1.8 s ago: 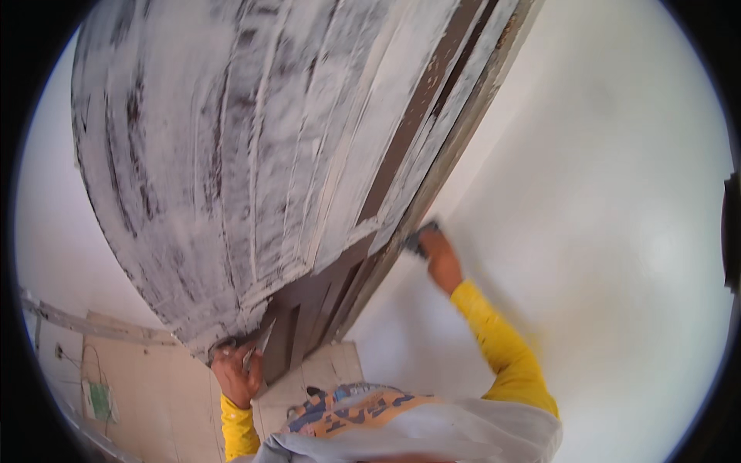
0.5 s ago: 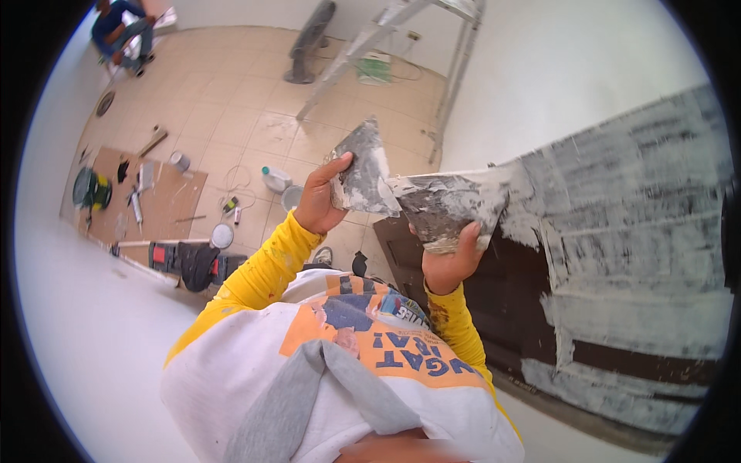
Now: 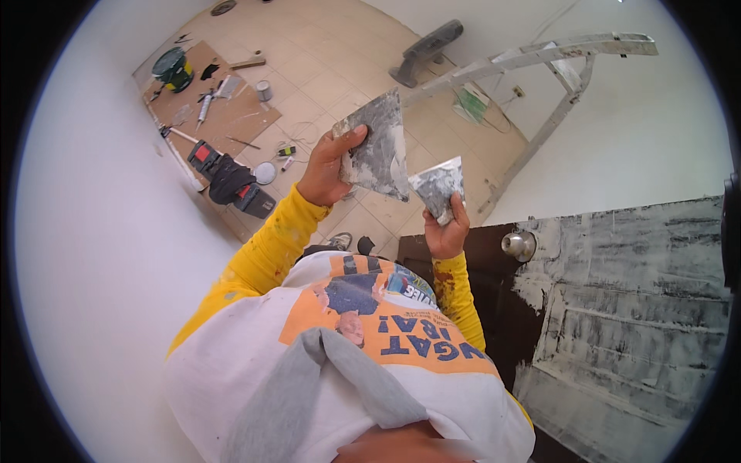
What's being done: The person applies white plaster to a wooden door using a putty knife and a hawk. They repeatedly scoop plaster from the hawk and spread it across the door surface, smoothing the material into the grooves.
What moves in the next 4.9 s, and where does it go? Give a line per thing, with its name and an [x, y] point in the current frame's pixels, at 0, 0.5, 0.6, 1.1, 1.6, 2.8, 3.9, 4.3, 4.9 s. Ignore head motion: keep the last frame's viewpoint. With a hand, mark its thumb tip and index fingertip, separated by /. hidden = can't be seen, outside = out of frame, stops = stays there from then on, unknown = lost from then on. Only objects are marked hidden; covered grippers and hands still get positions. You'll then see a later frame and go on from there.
large metal putty scraper: [375, 148] [326, 167] [296, 156] [256, 139] [317, 139] [342, 206] [335, 204] [331, 211] [337, 202]
small dark putty knife: [440, 188] [406, 189] [393, 183] [351, 142] [342, 165] [367, 204] [375, 190] [358, 186] [358, 188]
left hand: [359, 130]/[373, 124] [305, 155]/[313, 142] [272, 148]/[277, 131] [242, 135]/[247, 128] [309, 134]/[311, 133] [340, 186]/[334, 194] [337, 189]/[339, 189] [334, 191]/[335, 187] [338, 180]/[333, 183]
right hand: [460, 195]/[451, 186] [420, 190]/[412, 179] [410, 184]/[403, 172] [362, 145]/[360, 143] [342, 159]/[342, 155] [368, 199]/[373, 200] [377, 186]/[379, 187] [357, 182]/[359, 180] [361, 187]/[360, 187]

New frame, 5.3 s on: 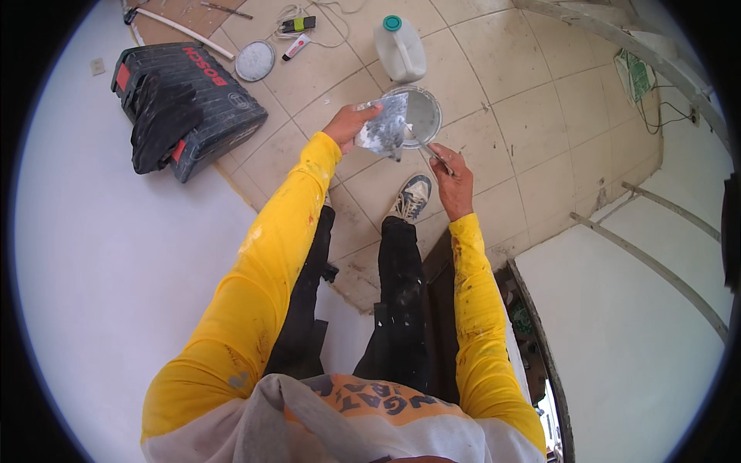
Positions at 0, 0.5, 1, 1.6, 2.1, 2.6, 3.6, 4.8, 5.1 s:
large metal putty scraper: [384, 125] [383, 128] outside outside hidden hidden hidden outside outside
small dark putty knife: [432, 154] [431, 163] outside outside outside outside hidden outside outside
brown wooden door with white plaster: [441, 313] [441, 313] [441, 313] outside outside hidden hidden hidden hidden
left hand: [380, 108]/[382, 113] [366, 100]/[395, 87] outside unknown
right hand: [431, 163]/[431, 145] [425, 198]/[412, 185] outside outside outside outside unknown

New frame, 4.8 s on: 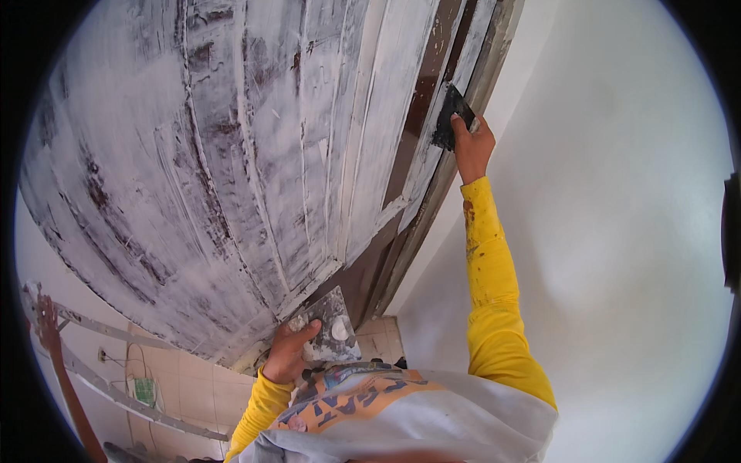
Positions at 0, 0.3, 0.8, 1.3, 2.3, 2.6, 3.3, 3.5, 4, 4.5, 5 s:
small dark putty knife: [453, 117] [446, 110] [449, 110] [455, 117] [453, 93] [459, 103] [459, 86] [459, 83] [464, 91] [469, 101] [464, 85]
right hand: [456, 116]/[465, 113] [450, 108]/[464, 104] [452, 108]/[464, 106] [459, 113]/[466, 113] [459, 91]/[467, 94] [465, 98]/[467, 100] [465, 81]/[468, 84] [465, 78]/[470, 82] [469, 86]/[474, 92] [475, 98]/[474, 99] [465, 79]/[479, 81]

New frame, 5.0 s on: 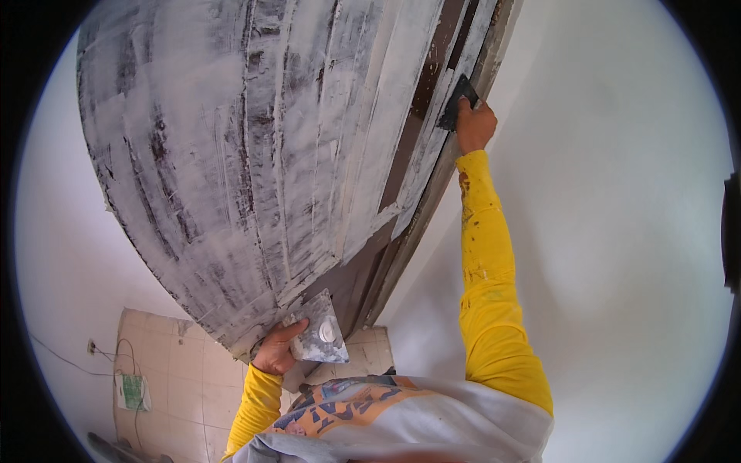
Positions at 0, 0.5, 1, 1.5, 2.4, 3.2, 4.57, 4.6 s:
small dark putty knife: [457, 103] [455, 83] [458, 83] [457, 82] [460, 85] [465, 88] [442, 137] [444, 137]
right hand: [458, 97]/[471, 99] [462, 78]/[473, 89] [463, 78]/[475, 89] [463, 75]/[473, 91] [470, 76]/[477, 89] [475, 78]/[478, 83] [452, 129]/[457, 134] [455, 128]/[458, 131]

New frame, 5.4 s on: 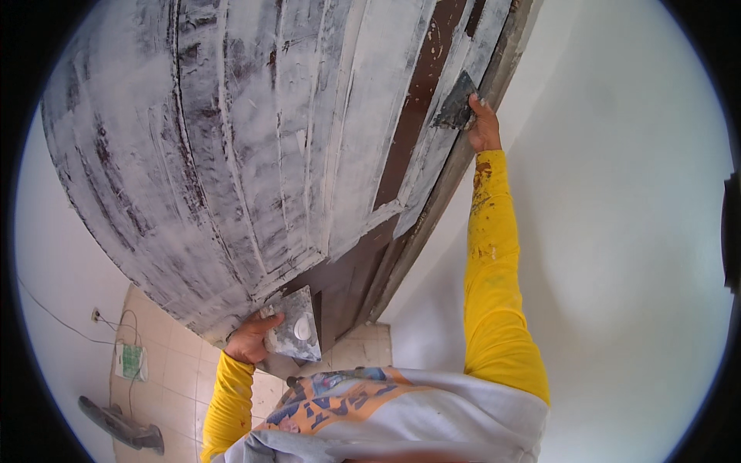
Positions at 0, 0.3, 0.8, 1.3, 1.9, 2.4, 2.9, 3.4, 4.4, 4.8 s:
large metal putty scraper: [294, 326] [295, 326] [301, 327] [305, 308] [316, 236] [312, 302] [294, 322] stops
small dark putty knife: [457, 102] [468, 105] [468, 87] [438, 197] [372, 254] [485, 67] [472, 54] [483, 49] [483, 35] [483, 33]
left hand: [281, 314]/[286, 300] [283, 314]/[290, 302] [287, 314]/[293, 307] [285, 321]/[293, 283] [303, 260]/[310, 241] [300, 306]/[301, 306] [287, 317]/[296, 313] [287, 313]/[296, 304] stops
right hand: [474, 96]/[467, 92] [489, 97]/[487, 95] [479, 75]/[489, 82] [452, 194]/[451, 180] [386, 265]/[396, 255] [494, 64]/[502, 65] [476, 45]/[496, 44] [488, 41]/[505, 42] [494, 29]/[504, 34] [500, 20]/[497, 30]

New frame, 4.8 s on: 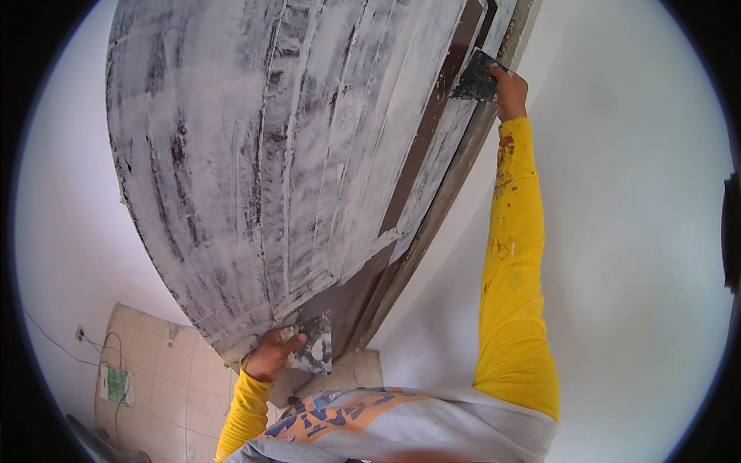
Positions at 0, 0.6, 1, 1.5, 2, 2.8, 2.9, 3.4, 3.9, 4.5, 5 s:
small dark putty knife: [477, 76] [456, 129] [478, 77] [451, 145] [481, 98] [487, 84] [480, 84] [467, 97] [483, 113] [483, 82] [473, 132]
right hand: [493, 66]/[490, 74] [472, 112]/[473, 116] [492, 66]/[495, 75] [465, 130]/[468, 136] [490, 92]/[489, 89] [501, 74]/[496, 71] [494, 75]/[489, 71] [481, 89]/[474, 86] [500, 106]/[495, 103] [498, 71]/[500, 74] [484, 124]/[487, 122]

